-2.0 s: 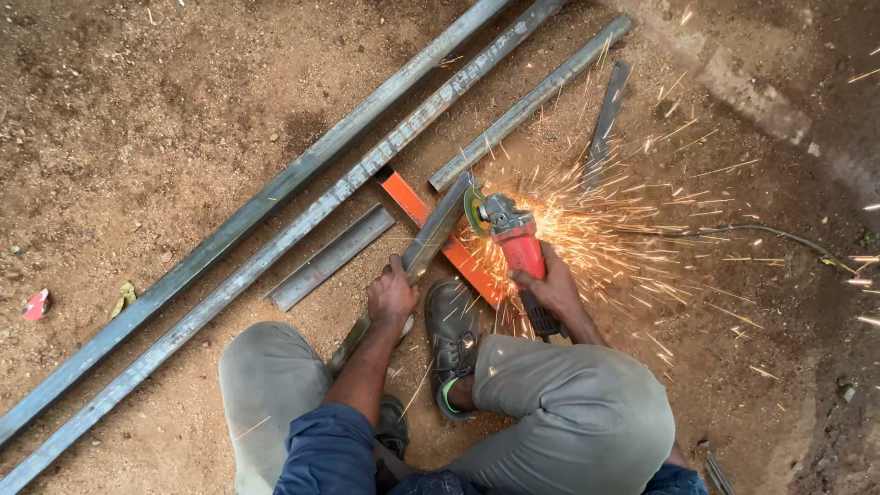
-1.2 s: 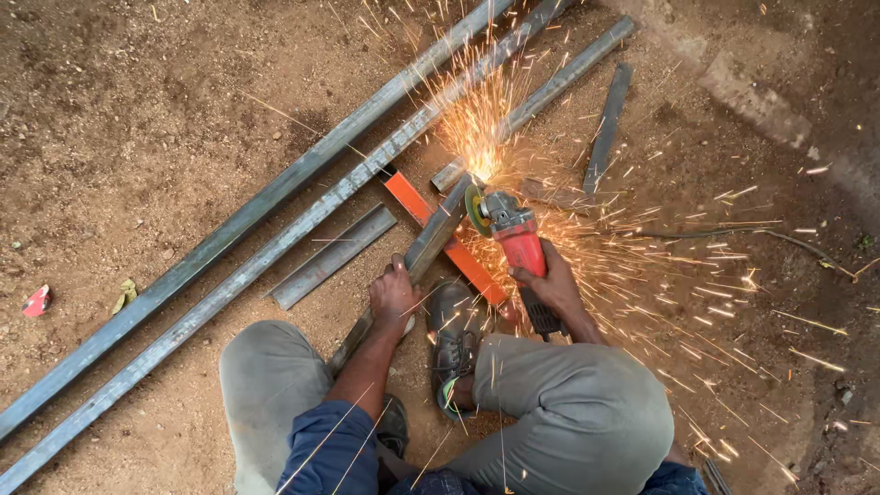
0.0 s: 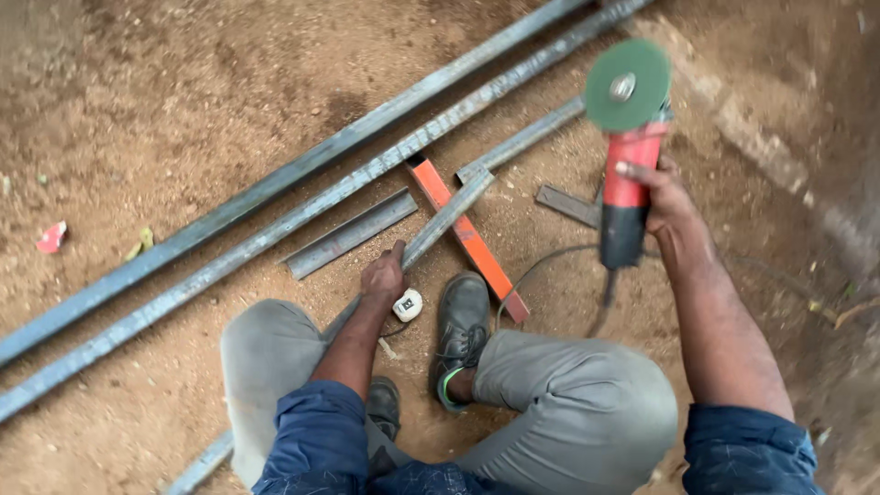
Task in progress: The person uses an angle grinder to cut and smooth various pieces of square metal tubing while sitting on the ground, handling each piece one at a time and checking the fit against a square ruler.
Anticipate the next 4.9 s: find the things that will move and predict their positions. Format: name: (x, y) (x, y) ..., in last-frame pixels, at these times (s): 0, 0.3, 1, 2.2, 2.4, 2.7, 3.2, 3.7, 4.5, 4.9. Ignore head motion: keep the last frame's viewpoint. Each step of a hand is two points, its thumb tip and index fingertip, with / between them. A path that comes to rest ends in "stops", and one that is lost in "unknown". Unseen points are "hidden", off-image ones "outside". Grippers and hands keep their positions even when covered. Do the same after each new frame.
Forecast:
red angle grinder: (630, 158) (612, 185) (572, 197) (571, 185) (570, 182) (564, 177) (562, 168) (555, 164) (550, 171) (563, 175)
long grey square steel tube: (355, 308) (341, 339) (331, 368) stops
left hand: (401, 278)/(400, 251) (390, 287)/(398, 263) (424, 287)/(407, 272) (434, 289)/(414, 274) stops
right hand: (618, 175)/(621, 154) (598, 200)/(603, 162) (566, 217)/(563, 180) (571, 209)/(566, 165) (572, 207)/(565, 157) (567, 204)/(558, 157) (569, 193)/(551, 147) (567, 191)/(548, 148) (564, 194)/(545, 151) (574, 199)/(564, 150)

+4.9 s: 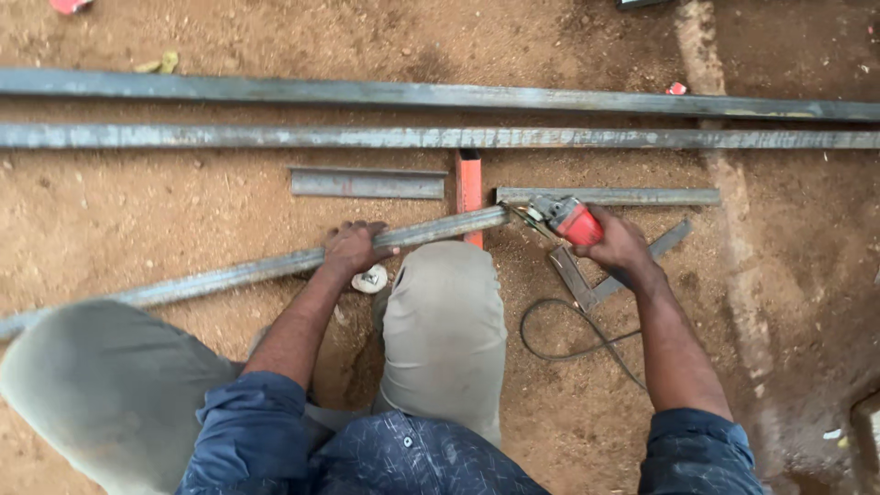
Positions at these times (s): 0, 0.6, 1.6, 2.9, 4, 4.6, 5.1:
red angle grinder: (579, 227) (612, 290) (580, 348) (530, 292) (536, 306) (535, 301) (549, 297)
long grey square steel tube: (261, 271) (341, 247) (380, 225) (343, 246) (330, 215) (345, 224) (353, 230)
left hand: (399, 255)/(385, 229) (414, 254)/(408, 212) (405, 241)/(400, 205) (415, 248)/(409, 207) (424, 224)/(410, 186) (436, 232)/(430, 202) (438, 239)/(440, 193)
right hand: (576, 254)/(594, 206) (601, 297)/(605, 287) (573, 342)/(587, 335) (517, 290)/(530, 283) (533, 308)/(536, 298) (532, 300)/(537, 293) (541, 293)/(563, 288)

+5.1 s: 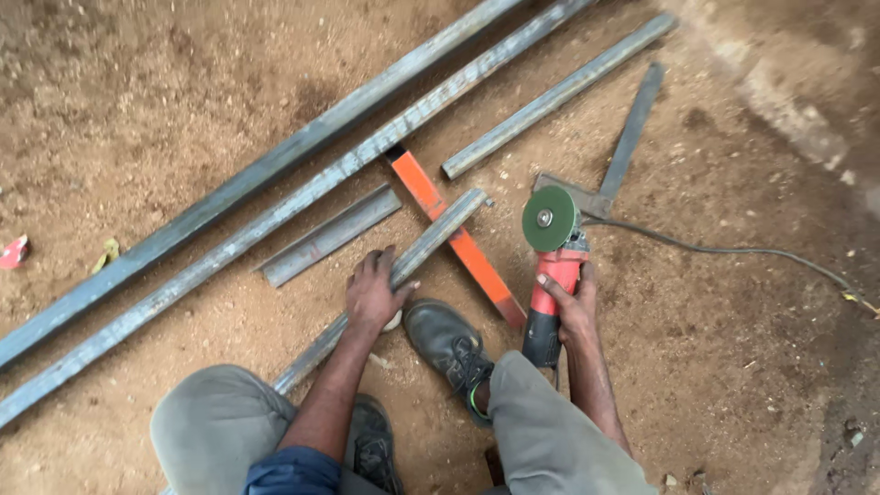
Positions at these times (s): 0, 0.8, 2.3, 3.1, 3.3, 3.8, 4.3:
red angle grinder: (554, 275) (704, 311) (567, 244) (542, 249) stops
long grey square steel tube: (326, 342) (382, 371) (306, 369) (296, 383) (298, 377) (301, 371) (302, 370)
left hand: (416, 287)/(390, 245) (552, 377)/(627, 342) (378, 317)/(364, 283) (365, 294)/(364, 314) (367, 291)/(365, 308) (377, 312)/(372, 291) (380, 321)/(371, 290)
right hand: (541, 277)/(565, 254) (718, 313)/(736, 277) (548, 248)/(582, 215) (527, 255)/(554, 220) (526, 255)/(553, 219) (523, 255)/(555, 220) (523, 253)/(548, 224)

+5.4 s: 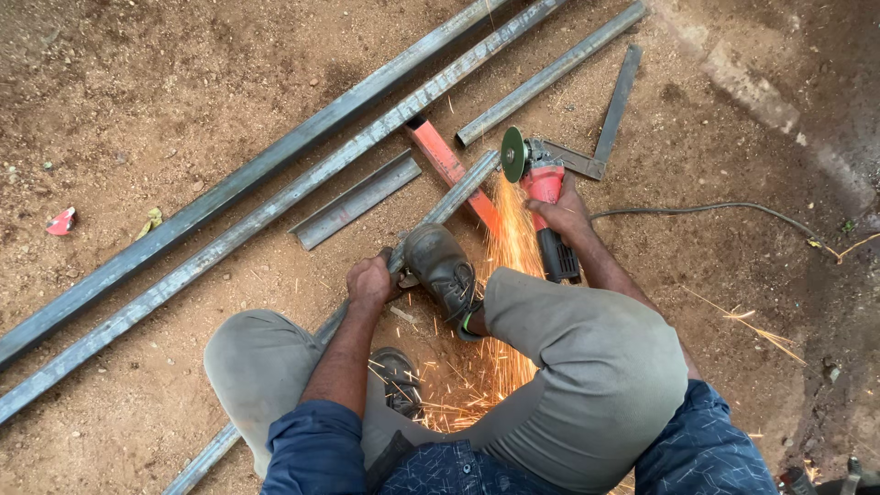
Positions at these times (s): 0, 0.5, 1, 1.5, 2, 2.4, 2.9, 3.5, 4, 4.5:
red angle grinder: (543, 199) (543, 199) (553, 204) (533, 230) (511, 224) stops
long grey square steel tube: (334, 322) (334, 322) (333, 322) (331, 293) (334, 289) (355, 270) (339, 277) (336, 281) stops
left hand: (401, 282)/(390, 254) (401, 282)/(388, 257) (385, 248)/(383, 257) (392, 272)/(373, 246) (386, 270)/(375, 254) (414, 216)/(401, 203) (434, 220)/(414, 204) (438, 226)/(412, 199) stops
right hand: (526, 204)/(558, 180) (528, 206)/(559, 181) (536, 210)/(560, 185) (519, 225)/(530, 207) (499, 223)/(514, 212) stops

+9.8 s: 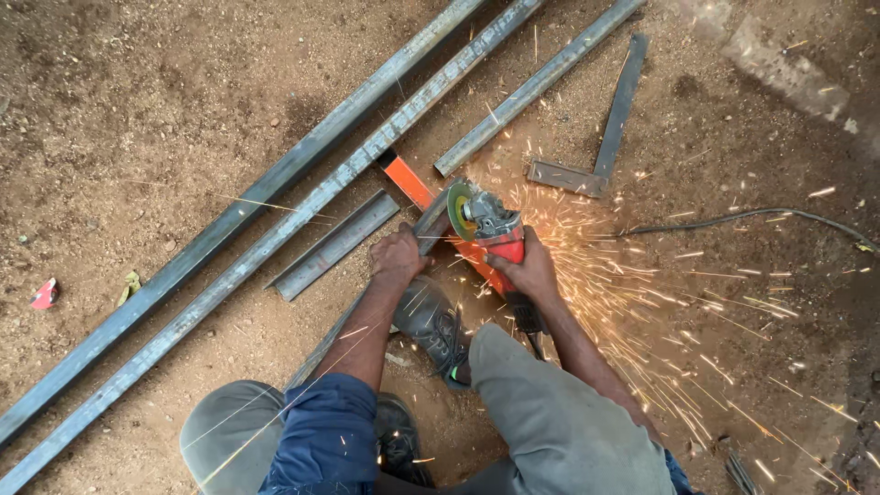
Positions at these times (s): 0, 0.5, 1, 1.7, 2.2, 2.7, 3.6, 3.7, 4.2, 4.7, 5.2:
red angle grinder: (503, 247) (502, 244) (500, 246) (514, 263) (566, 265) (559, 204) (372, 251) (372, 250) (371, 247) stops
long grey square steel tube: (326, 342) (326, 340) (324, 340) (322, 339) (308, 351) (308, 361) (300, 347) stops
left hand: (434, 263)/(402, 230) (434, 263)/(401, 230) (432, 263)/(404, 233) (426, 260)/(399, 225) (419, 250)/(402, 231) (422, 252)/(407, 225) (328, 312)/(324, 247) (327, 309)/(325, 243) (330, 307)/(329, 240) (327, 299)/(331, 232) (321, 286)/(338, 230)
right hand: (488, 259)/(513, 234) (487, 259)/(513, 233) (483, 259)/(511, 233) (499, 272)/(522, 252) (570, 258)/(556, 250) (554, 198)/(554, 176) (386, 257)/(385, 238) (386, 257)/(384, 240) (387, 253)/(382, 242) (386, 249)/(382, 242) (380, 248)/(376, 248)

